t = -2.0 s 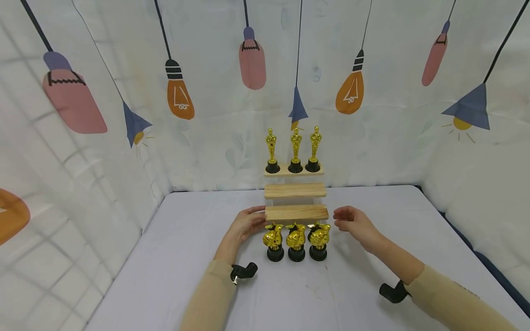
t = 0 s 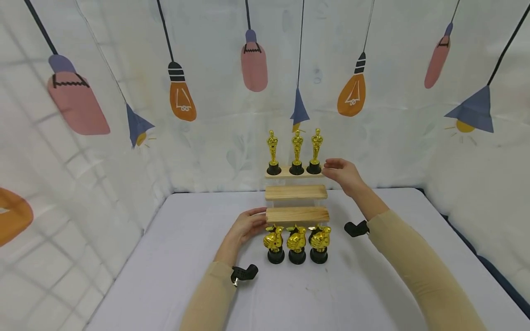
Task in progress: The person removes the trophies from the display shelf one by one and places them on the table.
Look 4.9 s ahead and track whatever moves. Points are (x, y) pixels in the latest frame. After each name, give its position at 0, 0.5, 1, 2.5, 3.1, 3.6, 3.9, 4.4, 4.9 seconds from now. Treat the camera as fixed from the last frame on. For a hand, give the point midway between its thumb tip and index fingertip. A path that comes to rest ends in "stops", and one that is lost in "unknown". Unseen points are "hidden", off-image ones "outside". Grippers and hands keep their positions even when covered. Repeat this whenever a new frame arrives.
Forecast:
gold statuette trophy with black base: (316, 153) (316, 153) (316, 153) (319, 157) (318, 164) (316, 174) (317, 177) (321, 186) (319, 196)
right hand: (318, 166) (314, 161) (309, 161) (311, 167) (310, 176) (309, 188) (309, 191) (312, 200) (309, 212)

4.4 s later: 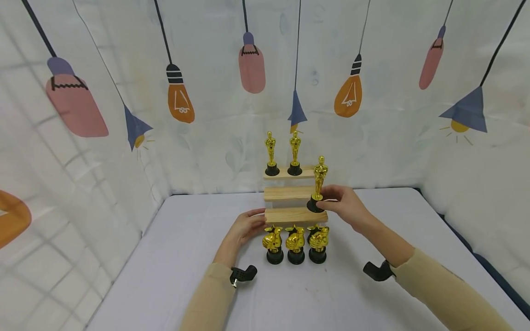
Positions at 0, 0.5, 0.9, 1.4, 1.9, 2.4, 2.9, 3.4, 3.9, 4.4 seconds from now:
gold statuette trophy with black base: (319, 186) (317, 196) (312, 204) (304, 218) (296, 234) (292, 246) (285, 257) (276, 264) stops
right hand: (310, 200) (308, 212) (303, 220) (295, 234) (288, 250) (285, 261) (279, 272) (271, 278) (268, 278) (265, 275)

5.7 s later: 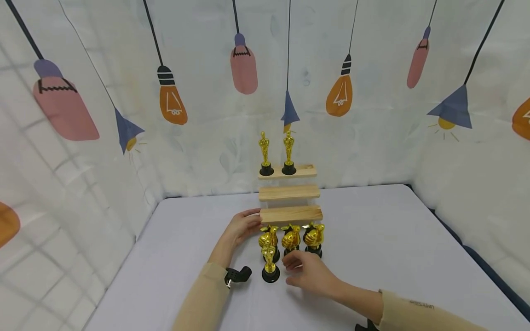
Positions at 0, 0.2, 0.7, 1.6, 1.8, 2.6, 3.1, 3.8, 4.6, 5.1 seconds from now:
right hand: (276, 276) (279, 275) (281, 265) (292, 227) (292, 220) (294, 187) (293, 173) (290, 168) (284, 163) (282, 164)

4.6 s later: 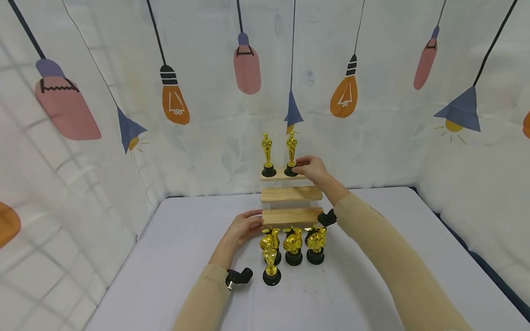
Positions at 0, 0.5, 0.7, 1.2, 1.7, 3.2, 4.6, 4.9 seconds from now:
gold statuette trophy with black base: (291, 155) (291, 155) (290, 155) (292, 156) (293, 157) (302, 163) (306, 185) (305, 193)
right hand: (287, 165) (284, 165) (284, 166) (284, 167) (285, 168) (294, 175) (297, 200) (297, 208)

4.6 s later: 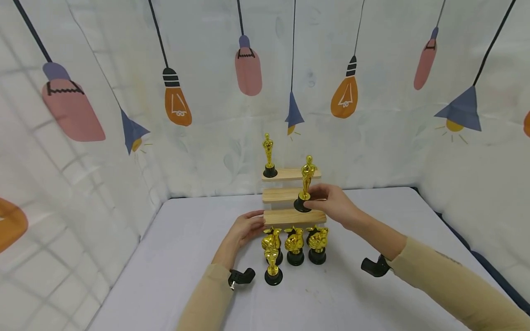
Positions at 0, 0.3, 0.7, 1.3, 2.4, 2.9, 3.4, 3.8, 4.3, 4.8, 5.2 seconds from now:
gold statuette trophy with black base: (306, 185) (306, 192) (306, 200) (305, 218) (302, 240) (298, 253) (297, 259) (298, 260) (296, 265) stops
right hand: (298, 200) (298, 207) (297, 216) (297, 234) (295, 256) (292, 268) (292, 274) (292, 275) stops

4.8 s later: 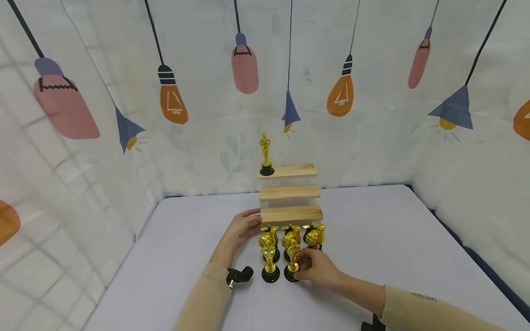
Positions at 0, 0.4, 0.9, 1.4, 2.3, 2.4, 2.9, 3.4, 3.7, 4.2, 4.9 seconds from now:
right hand: (288, 274) (290, 276) (295, 276) (301, 270) (307, 243) (307, 239) (304, 216) (298, 196) (291, 185) (287, 174) (275, 167)

